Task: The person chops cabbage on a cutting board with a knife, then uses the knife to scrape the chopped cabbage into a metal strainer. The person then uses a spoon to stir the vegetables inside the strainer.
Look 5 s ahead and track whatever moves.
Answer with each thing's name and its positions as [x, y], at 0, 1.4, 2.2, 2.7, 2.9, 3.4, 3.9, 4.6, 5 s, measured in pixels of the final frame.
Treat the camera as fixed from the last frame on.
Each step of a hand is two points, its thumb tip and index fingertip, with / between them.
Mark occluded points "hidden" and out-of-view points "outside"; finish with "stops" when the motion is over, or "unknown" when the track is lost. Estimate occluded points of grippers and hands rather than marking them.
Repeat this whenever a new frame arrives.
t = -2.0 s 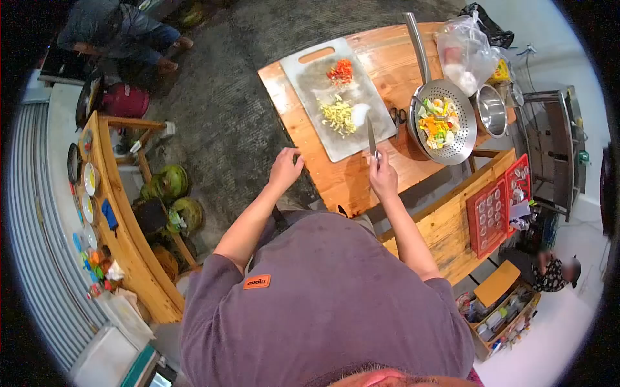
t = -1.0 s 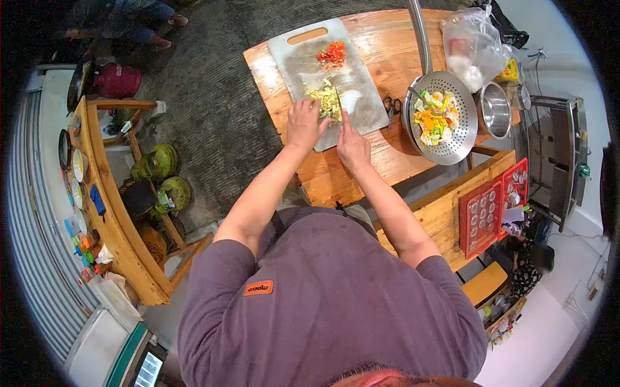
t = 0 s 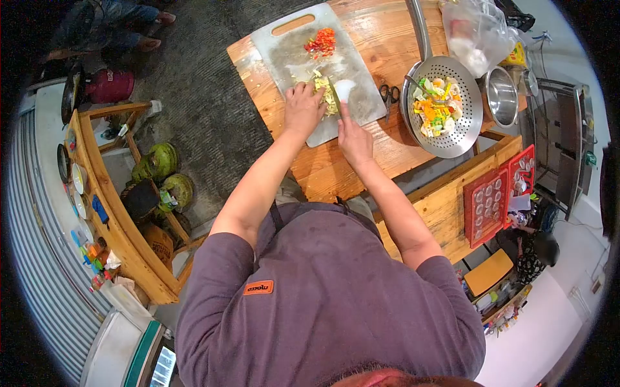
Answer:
kitchen knife: [336, 98] [332, 99] [335, 105] [329, 104] [329, 104] [341, 110] [339, 110] [335, 110] [333, 104]
left hand: [325, 106]/[324, 87] [326, 102]/[325, 92] [322, 104]/[324, 95] [322, 101]/[324, 95] [322, 102]/[324, 94] [328, 110]/[324, 98] [332, 115]/[329, 113] [328, 112]/[327, 112] [326, 107]/[324, 106]
right hand: [340, 123]/[344, 100] [334, 119]/[338, 100] [336, 125]/[339, 106] [331, 123]/[333, 104] [331, 127]/[332, 108] [348, 135]/[347, 118] [344, 134]/[344, 117] [337, 133]/[337, 115] [338, 129]/[340, 112]

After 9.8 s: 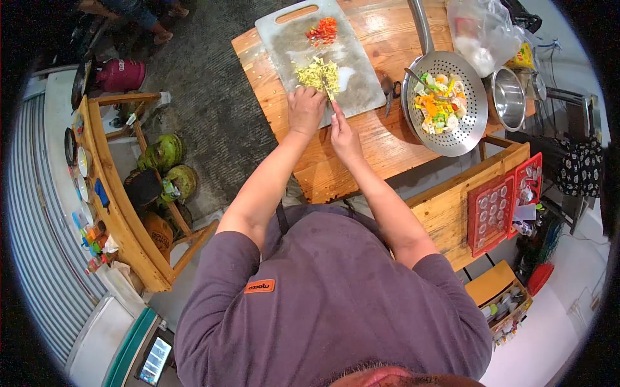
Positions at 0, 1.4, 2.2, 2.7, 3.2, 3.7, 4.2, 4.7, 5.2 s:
kitchen knife: [328, 95] [329, 94] [323, 89] [326, 86] [321, 87] [325, 88] [319, 86] [323, 85] [318, 84]
left hand: [324, 100]/[324, 98] [324, 99]/[323, 99] [315, 86]/[314, 80] stops
right hand: [332, 118]/[334, 102] [335, 116]/[335, 101] [325, 107]/[326, 93] [329, 104]/[331, 88] [324, 104]/[325, 89] [329, 107]/[329, 93] [323, 104]/[324, 89] [330, 106]/[331, 93] [323, 105]/[324, 91]

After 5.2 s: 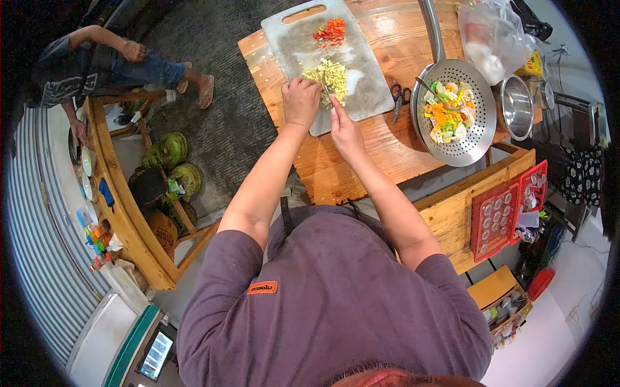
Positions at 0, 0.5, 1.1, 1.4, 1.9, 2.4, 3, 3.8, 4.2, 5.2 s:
left hand: [320, 89]/[319, 86] [319, 90]/[318, 87] [317, 91]/[317, 88] [316, 92]/[313, 86] [311, 89]/[309, 89] [311, 88]/[313, 88] [315, 87]/[312, 84] [309, 82]/[310, 84] [312, 81]/[311, 83] [309, 85]/[308, 84]

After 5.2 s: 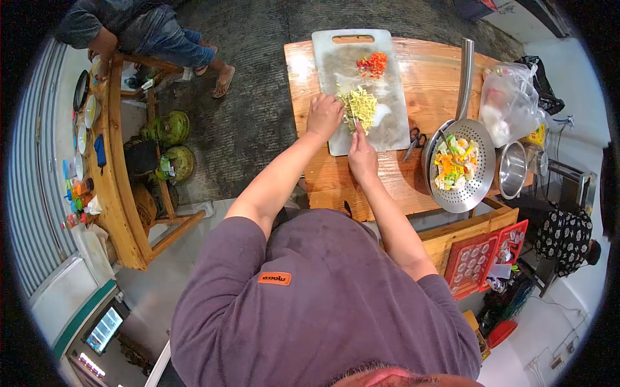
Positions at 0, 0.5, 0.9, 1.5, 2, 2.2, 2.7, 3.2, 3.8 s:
kitchen knife: [354, 118] [354, 122] [367, 116] [365, 120] [371, 117] [369, 115] [367, 116] [364, 118] [379, 112]
left hand: [343, 109]/[341, 108] [347, 116]/[344, 112] [354, 117]/[351, 106] [359, 115]/[355, 104] [360, 115]/[356, 107] [358, 114]/[354, 106] [358, 115]/[355, 105] [358, 110]/[356, 102] [364, 105]/[361, 94]
right hand: [354, 136]/[358, 124] [353, 138]/[357, 125] [368, 136]/[372, 120] [367, 139]/[369, 125] [371, 136]/[373, 124] [373, 132]/[374, 118] [370, 133]/[371, 119] [364, 138]/[366, 129] [381, 128]/[384, 116]

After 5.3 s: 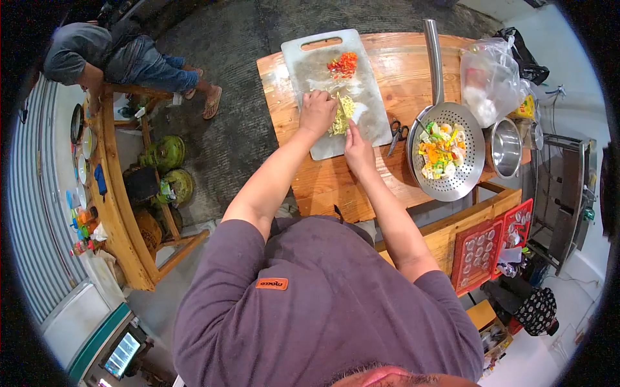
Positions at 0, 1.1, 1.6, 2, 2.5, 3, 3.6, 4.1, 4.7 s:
kitchen knife: [344, 113] [340, 117] [342, 118] [338, 119] [338, 119] [342, 117] [345, 120] [332, 129] [336, 135]
left hand: [335, 106]/[336, 101] [328, 112]/[327, 109] [330, 109]/[327, 107] [330, 110]/[329, 108] [329, 110]/[328, 108] [328, 108]/[327, 108] [325, 109]/[327, 105] [316, 107]/[317, 101] [319, 114]/[317, 109]
right hand: [349, 129]/[350, 119] [344, 133]/[345, 123] [346, 132]/[347, 123] [342, 135]/[343, 127] [343, 134]/[344, 125] [348, 133]/[348, 125] [350, 134]/[350, 127] [338, 146]/[340, 140] [343, 148]/[345, 144]

